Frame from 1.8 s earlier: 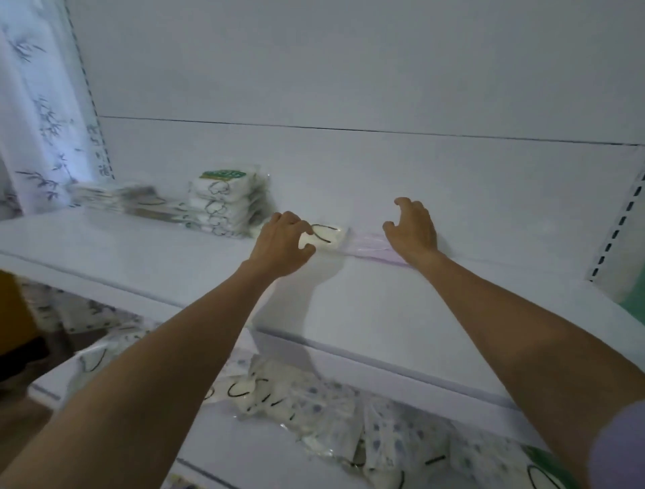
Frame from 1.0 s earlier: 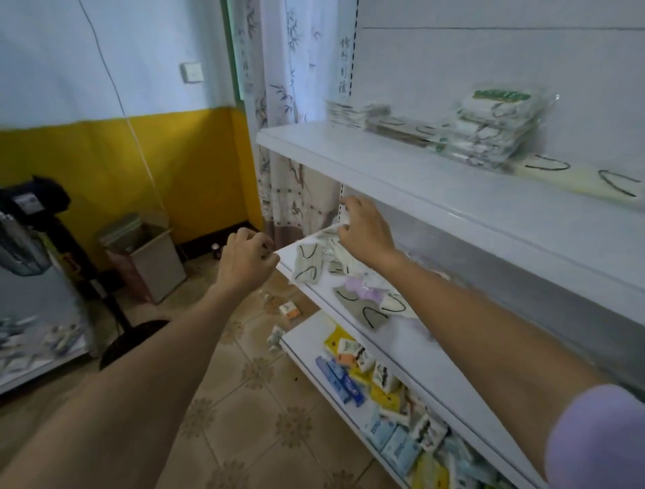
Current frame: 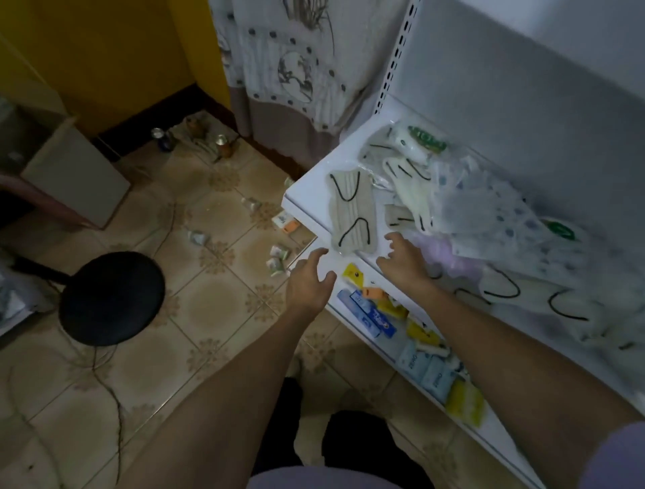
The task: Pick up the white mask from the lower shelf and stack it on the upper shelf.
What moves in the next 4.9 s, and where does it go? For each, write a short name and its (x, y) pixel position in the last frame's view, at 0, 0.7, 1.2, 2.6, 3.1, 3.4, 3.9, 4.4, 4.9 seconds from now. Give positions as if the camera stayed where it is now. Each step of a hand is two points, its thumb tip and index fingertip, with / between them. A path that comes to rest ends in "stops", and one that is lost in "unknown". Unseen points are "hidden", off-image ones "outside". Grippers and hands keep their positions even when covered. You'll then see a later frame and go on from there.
beige mask with black ear loops: (352, 211) (322, 223) (315, 222) outside outside outside outside outside outside
left hand: (331, 271)/(325, 250) (285, 228)/(283, 217) (267, 223)/(274, 216) outside outside outside outside outside unknown
right hand: (379, 259)/(385, 237) (364, 222)/(368, 211) (358, 209)/(362, 203) outside outside outside outside outside unknown

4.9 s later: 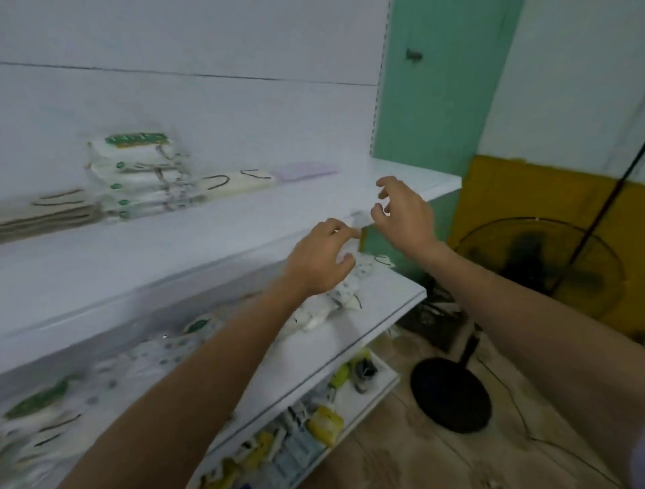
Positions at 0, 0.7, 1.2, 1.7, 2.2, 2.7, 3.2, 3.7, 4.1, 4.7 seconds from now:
white mask with blue dots: hidden (342, 283) (342, 283) (342, 283) (342, 283) (341, 292) (344, 289) (333, 315) (243, 352) outside
left hand: (352, 253)/(353, 234) (365, 314)/(357, 302) (343, 303)/(331, 299) (351, 294)/(338, 284) (357, 290)/(345, 280) (351, 293)/(333, 286) (348, 290)/(351, 292) (375, 294)/(356, 307) (340, 385)/(291, 415) unknown
right hand: (376, 202)/(378, 181) (402, 292)/(407, 281) (376, 286)/(378, 274) (356, 277)/(360, 268) (354, 285)/(354, 279) (356, 279)/(354, 274) (363, 271)/(360, 267) (376, 270)/(384, 267) (347, 271)/(363, 269) outside

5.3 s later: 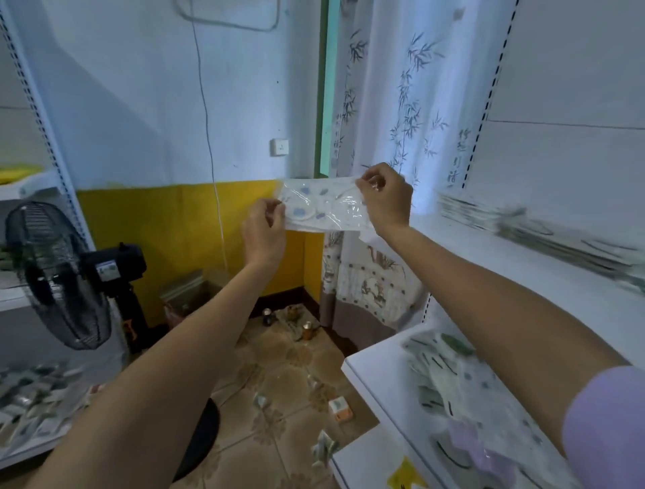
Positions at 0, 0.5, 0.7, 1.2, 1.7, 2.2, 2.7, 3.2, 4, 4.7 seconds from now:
white mask with blue dots: (322, 205) (393, 171) (436, 171) (474, 196) stops
left hand: (281, 204)/(279, 200) (364, 179)/(362, 166) (408, 172)/(409, 162) (450, 197)/(453, 193) (487, 187)/(498, 176) outside outside outside outside outside
right hand: (358, 178)/(361, 178) (414, 179)/(425, 157) (459, 182)/(472, 163) (504, 200)/(506, 203) (532, 206)/(561, 198) unknown

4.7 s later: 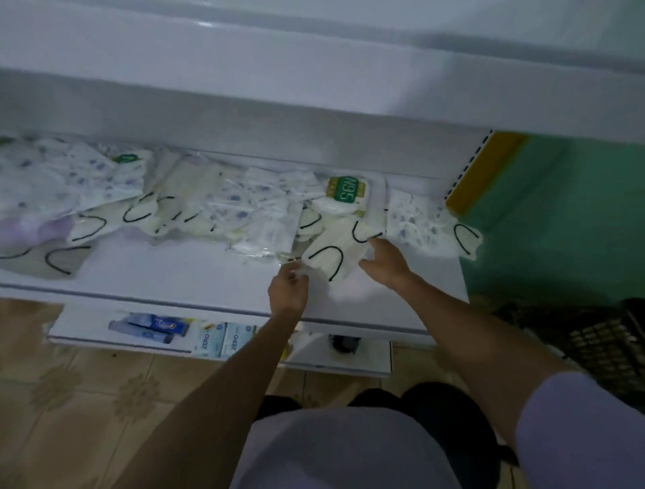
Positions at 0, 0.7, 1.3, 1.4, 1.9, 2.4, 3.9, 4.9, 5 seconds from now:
cream-white mask with black ear loops: (341, 247) (310, 263) (270, 271) (251, 278) (170, 208) (120, 205) outside outside outside
left hand: (301, 275)/(300, 264) (274, 275)/(260, 270) (209, 261)/(214, 259) (196, 244)/(202, 245) (117, 226)/(95, 216) (20, 239)/(15, 230) outside outside outside
right hand: (360, 261)/(368, 241) (345, 254)/(347, 244) (318, 263)/(321, 253) (289, 244)/(287, 218) (188, 170)/(182, 162) (164, 175)/(169, 139) outside outside outside

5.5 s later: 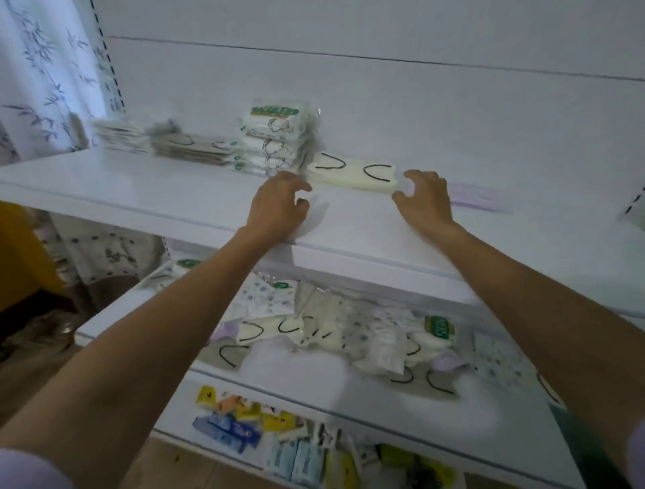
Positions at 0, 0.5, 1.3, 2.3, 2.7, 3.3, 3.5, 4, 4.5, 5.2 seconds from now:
cream-white mask with black ear loops: (178, 297) (178, 297) (178, 297) (178, 297) (178, 297) (186, 298) (189, 300) (193, 301) (184, 306) (147, 319)
left hand: (301, 196)/(307, 184) (227, 325)/(226, 295) (99, 393)/(101, 375) (119, 328)/(118, 318) (138, 308)/(138, 299) (172, 286)/(165, 278) (173, 283)/(167, 279) (177, 277)/(166, 275) (165, 288)/(162, 282) (118, 322)/(105, 314)
right hand: (396, 190)/(407, 169) (325, 266)/(315, 237) (216, 345)/(217, 329) (186, 326)/(194, 319) (190, 311)/(186, 310) (199, 307)/(199, 285) (208, 302)/(210, 290) (218, 303)/(216, 312) (195, 316)/(214, 311) (170, 326)/(178, 317)

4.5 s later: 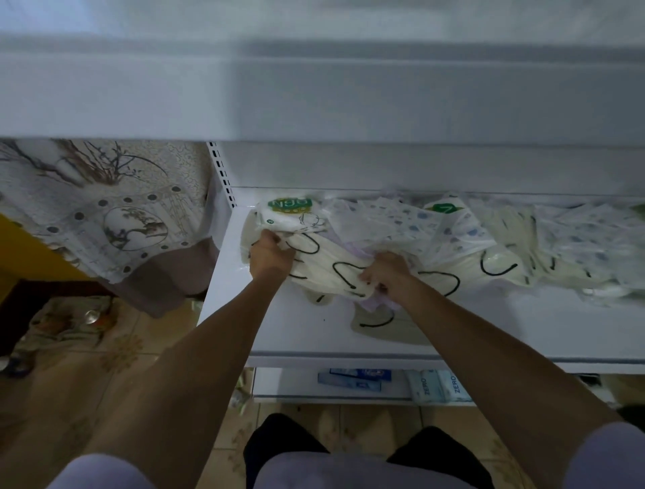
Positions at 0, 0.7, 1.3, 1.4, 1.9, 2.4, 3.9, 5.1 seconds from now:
cream-white mask with black ear loops: (324, 266) (300, 302) (308, 287) (319, 285) (604, 294) hidden outside outside
left hand: (291, 248)/(277, 239) (265, 318)/(241, 314) (247, 312)/(250, 308) (258, 308)/(259, 302) (462, 304)/(451, 290) outside outside outside
right hand: (358, 278)/(367, 262) (347, 304)/(349, 288) (364, 292)/(369, 284) (381, 294)/(386, 302) outside unknown

